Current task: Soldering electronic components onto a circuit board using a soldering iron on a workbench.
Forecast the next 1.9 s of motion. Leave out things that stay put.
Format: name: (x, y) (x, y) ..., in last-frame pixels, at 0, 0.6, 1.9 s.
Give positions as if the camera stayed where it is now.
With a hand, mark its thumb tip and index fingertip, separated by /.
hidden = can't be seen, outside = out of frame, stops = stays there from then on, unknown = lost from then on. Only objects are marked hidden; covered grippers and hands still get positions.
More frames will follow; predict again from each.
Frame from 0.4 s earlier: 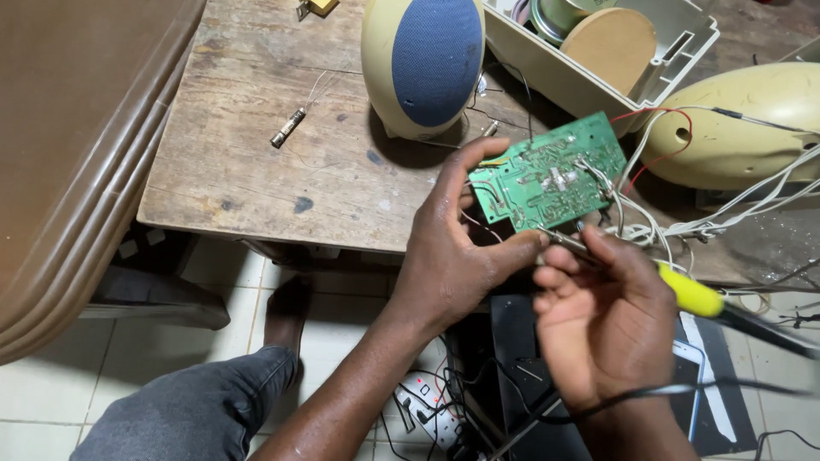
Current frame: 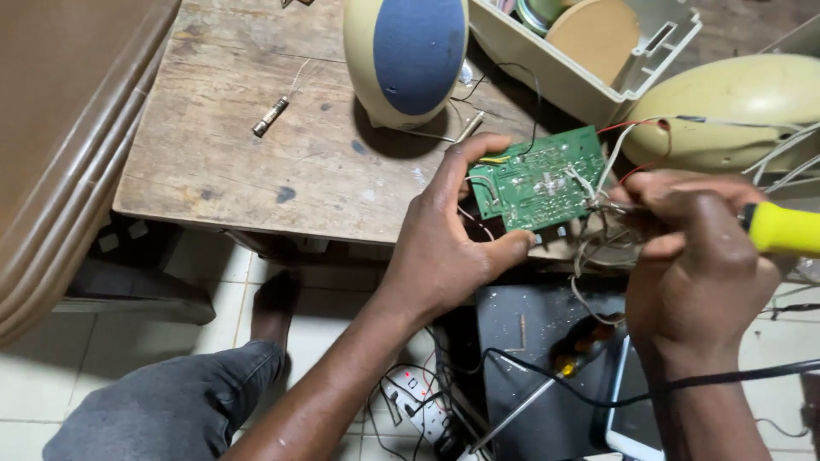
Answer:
yellow and black soldering iron: (782, 230) (692, 180) (655, 170)
left hand: (521, 238)/(512, 147) (535, 241)/(510, 156) (522, 188)/(489, 154)
right hand: (653, 180)/(650, 199) (593, 179)/(594, 169) (578, 171)/(596, 160)

